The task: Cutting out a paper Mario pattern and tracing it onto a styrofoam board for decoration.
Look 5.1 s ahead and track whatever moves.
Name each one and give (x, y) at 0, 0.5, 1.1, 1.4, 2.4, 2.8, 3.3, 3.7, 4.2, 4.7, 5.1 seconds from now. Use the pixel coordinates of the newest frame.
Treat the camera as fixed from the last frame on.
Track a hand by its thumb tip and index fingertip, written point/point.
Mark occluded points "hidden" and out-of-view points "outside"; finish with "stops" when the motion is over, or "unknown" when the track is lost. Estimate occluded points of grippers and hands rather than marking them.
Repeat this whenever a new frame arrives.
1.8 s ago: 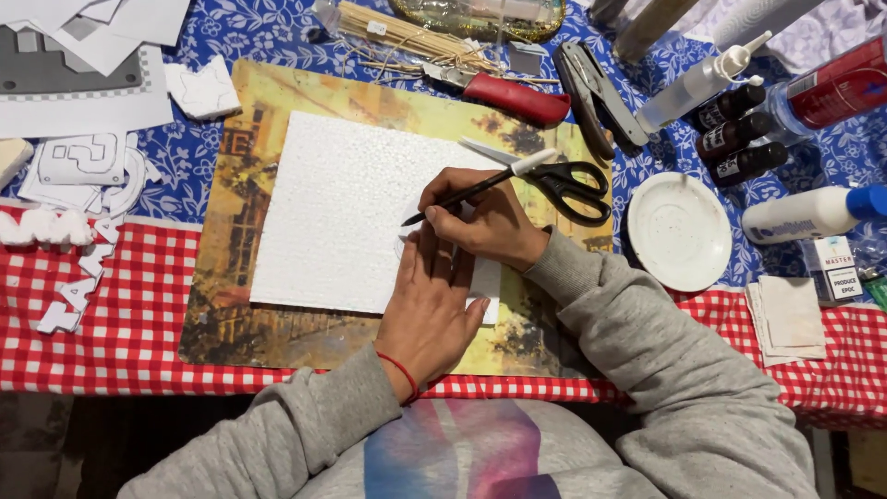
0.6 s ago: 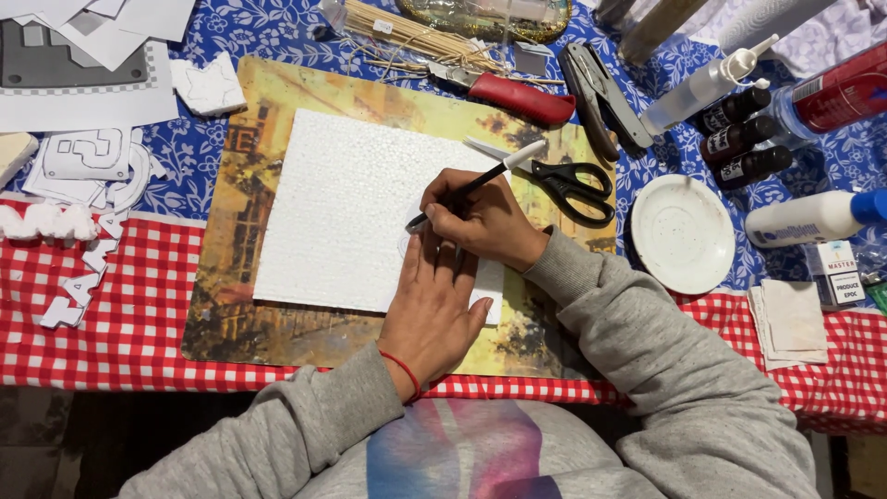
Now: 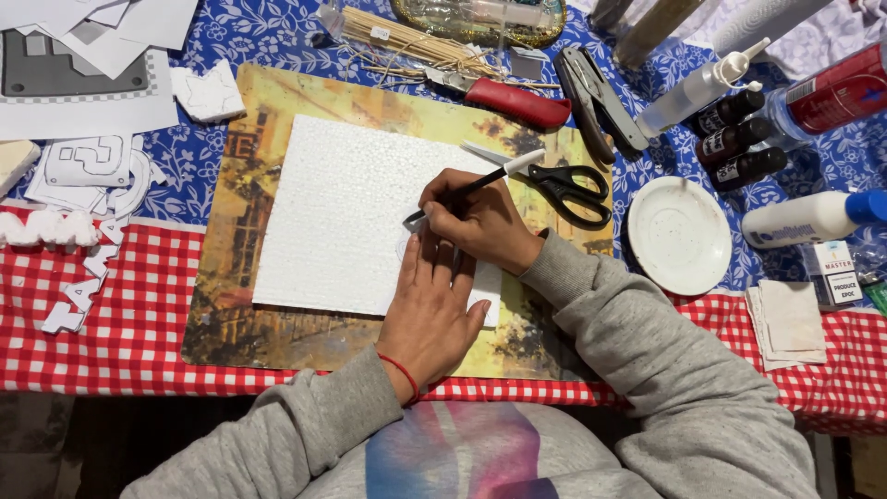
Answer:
black marker pen with white cap: (475, 186) (491, 173) (499, 192) (498, 231) (535, 215) (506, 166) (494, 171) (501, 170) (512, 169) (537, 174) (537, 182)
left hand: (489, 302)/(463, 241) (488, 302)/(461, 250) (489, 299)/(464, 249) (489, 299)/(468, 239) (466, 276)/(458, 239) (466, 277)/(459, 247) (468, 280)/(459, 246) (469, 281)/(461, 245) (469, 281)/(465, 242) (468, 285)/(462, 211) (466, 284)/(461, 209)
right hand: (429, 208)/(426, 204) (442, 189)/(441, 188) (472, 175)/(465, 166) (474, 231)/(471, 214) (500, 204)/(485, 189) (457, 180)/(454, 167) (455, 185)/(450, 176) (464, 183)/(461, 175) (473, 180)/(469, 173) (494, 180)/(492, 172) (496, 189)/(493, 180)

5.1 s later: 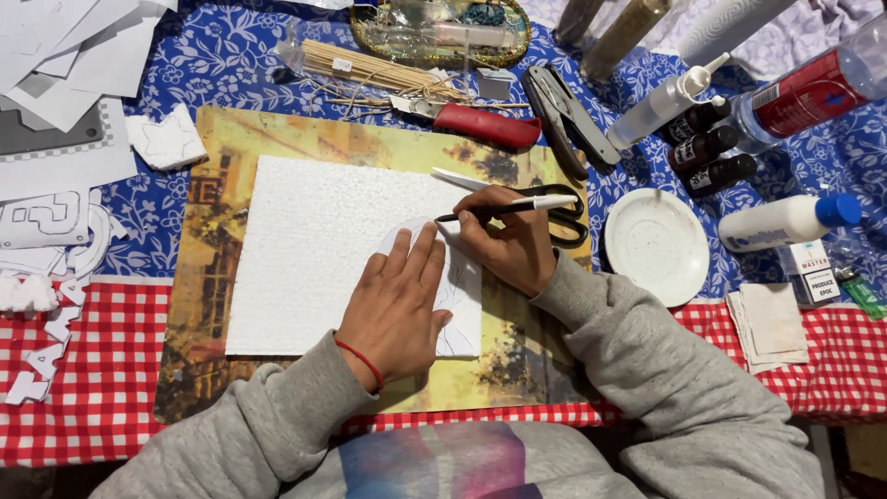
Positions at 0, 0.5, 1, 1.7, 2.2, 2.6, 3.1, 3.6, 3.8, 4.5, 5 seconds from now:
black marker pen with white cap: (506, 208) (518, 241) (524, 243) (536, 256) (541, 254) (541, 256) (541, 260) (541, 257) (541, 255) (541, 266) (548, 268)
left hand: (443, 317)/(431, 240) (441, 317)/(439, 247) (442, 318)/(441, 247) (443, 316)/(449, 249) (441, 315)/(452, 255) stops
right hand: (465, 218)/(461, 209) (477, 239)/(475, 231) (483, 243)/(480, 236) (494, 254)/(493, 247) (497, 256)/(495, 252) (497, 259)/(494, 255) (497, 264)/(493, 261) (496, 263)/(493, 262) (495, 264)/(493, 262) (496, 271)/(493, 269) (503, 270)/(500, 269)

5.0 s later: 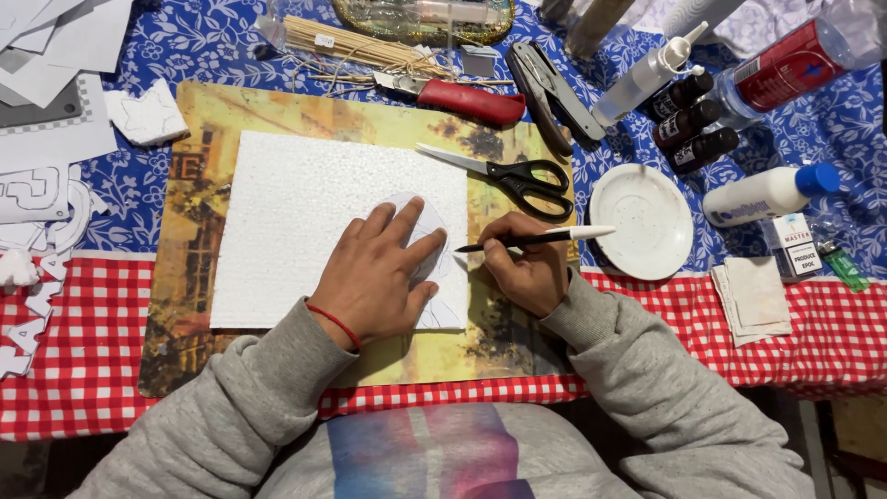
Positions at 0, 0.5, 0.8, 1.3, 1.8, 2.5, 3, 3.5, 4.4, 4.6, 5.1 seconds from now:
black marker pen with white cap: (534, 240) (530, 246) (531, 246) (530, 247) (523, 251) (526, 245) (518, 250) (527, 236) (538, 263) (528, 270) (524, 266)
left hand: (429, 290)/(441, 232) (428, 289)/(440, 233) (428, 289)/(440, 233) (427, 289)/(439, 234) (429, 290)/(440, 232) (428, 288)/(440, 233) (430, 288)/(440, 233) (428, 287)/(439, 232) (434, 300)/(442, 228) (436, 304)/(442, 227) (438, 308)/(440, 228)
right hand: (489, 243)/(486, 242) (487, 250)/(484, 247) (487, 251)/(486, 250) (488, 254)/(483, 254) (480, 264)/(477, 262) (481, 258)/(477, 259) (476, 262)/(474, 261) (482, 249)/(480, 253) (494, 265)/(489, 265) (482, 274)/(479, 272) (476, 275)/(473, 270)

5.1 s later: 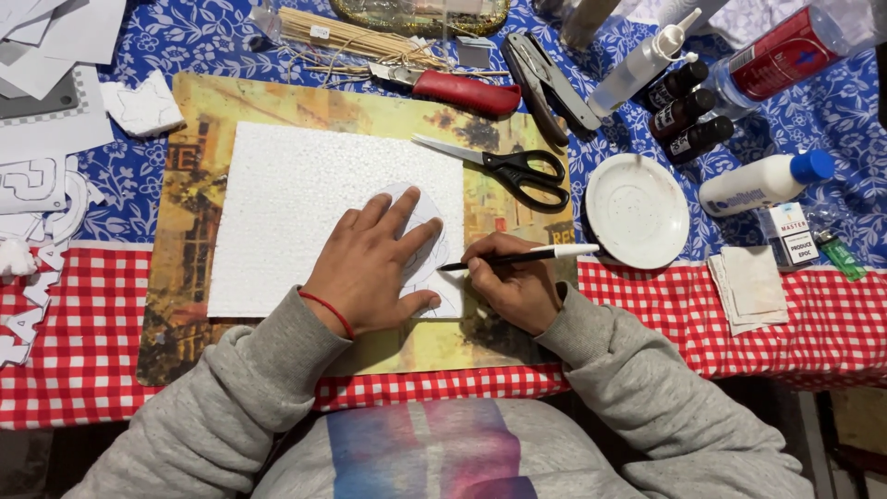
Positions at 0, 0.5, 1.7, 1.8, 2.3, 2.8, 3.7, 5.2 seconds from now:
right hand: (472, 266)/(468, 262) (466, 270)/(462, 268) (467, 270)/(463, 269) (466, 273)/(460, 271) (468, 273)/(465, 272) (465, 273)/(461, 272) (473, 274)/(470, 276) (487, 289)/(484, 291)

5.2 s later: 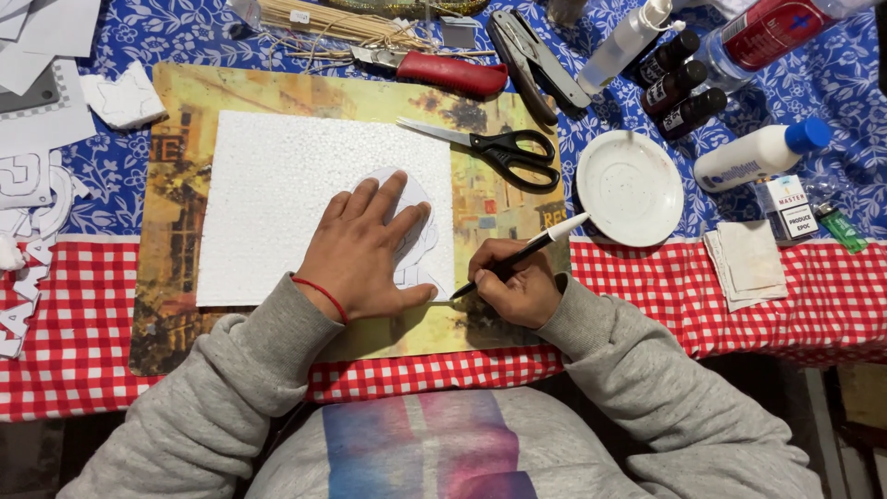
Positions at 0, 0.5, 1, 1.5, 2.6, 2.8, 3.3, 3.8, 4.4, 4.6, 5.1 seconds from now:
black marker pen with white cap: (520, 255) (519, 255) (518, 256) (518, 254) (469, 308) (468, 310) (472, 280) (403, 186) stops
left hand: (428, 291)/(419, 205) (429, 291)/(419, 205) (429, 292)/(420, 205) (429, 292)/(419, 205) (433, 306)/(417, 235) (412, 313)/(405, 273) (436, 327)/(412, 276) (426, 319)/(407, 276) (429, 325)/(418, 286) stops
right hand: (480, 276)/(477, 279) (480, 276)/(477, 279) (474, 270)/(471, 270) (476, 272)/(474, 274) (444, 305)/(428, 288) (445, 305)/(432, 290) (427, 289)/(426, 275) (374, 233)/(363, 232) (386, 250)/(378, 252) (382, 251)/(373, 251) (378, 242)/(367, 243)

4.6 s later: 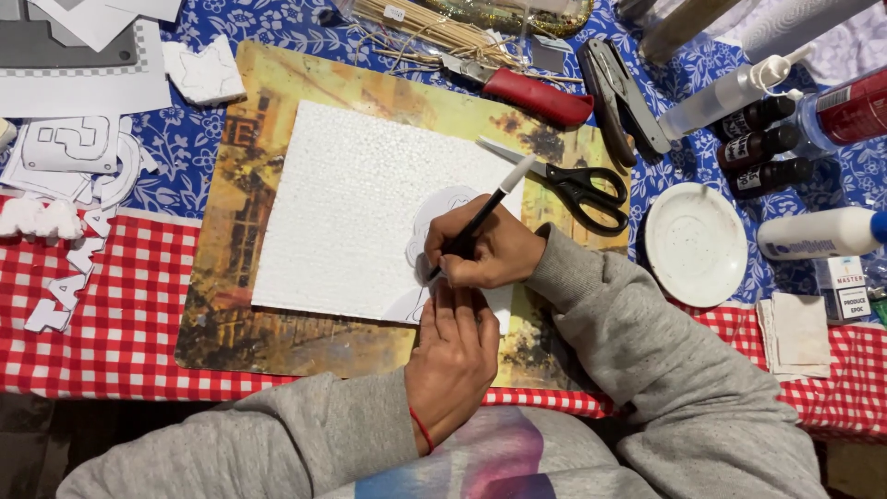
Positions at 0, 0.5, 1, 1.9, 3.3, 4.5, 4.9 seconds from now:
black marker pen with white cap: (482, 218) (482, 212) (483, 212) (482, 214) (460, 251) (456, 264) (464, 259)
left hand: (478, 344)/(473, 303) (477, 342)/(470, 301) (478, 343)/(469, 301) (477, 343)/(469, 300) (482, 361)/(466, 312) (487, 378)/(466, 300) (486, 377)/(466, 301)
right hand: (453, 267)/(442, 264) (448, 257)/(435, 254) (446, 254)/(436, 252) (437, 248)/(427, 243) (423, 292)/(411, 283) (422, 297)/(406, 293) (430, 291)/(415, 284)

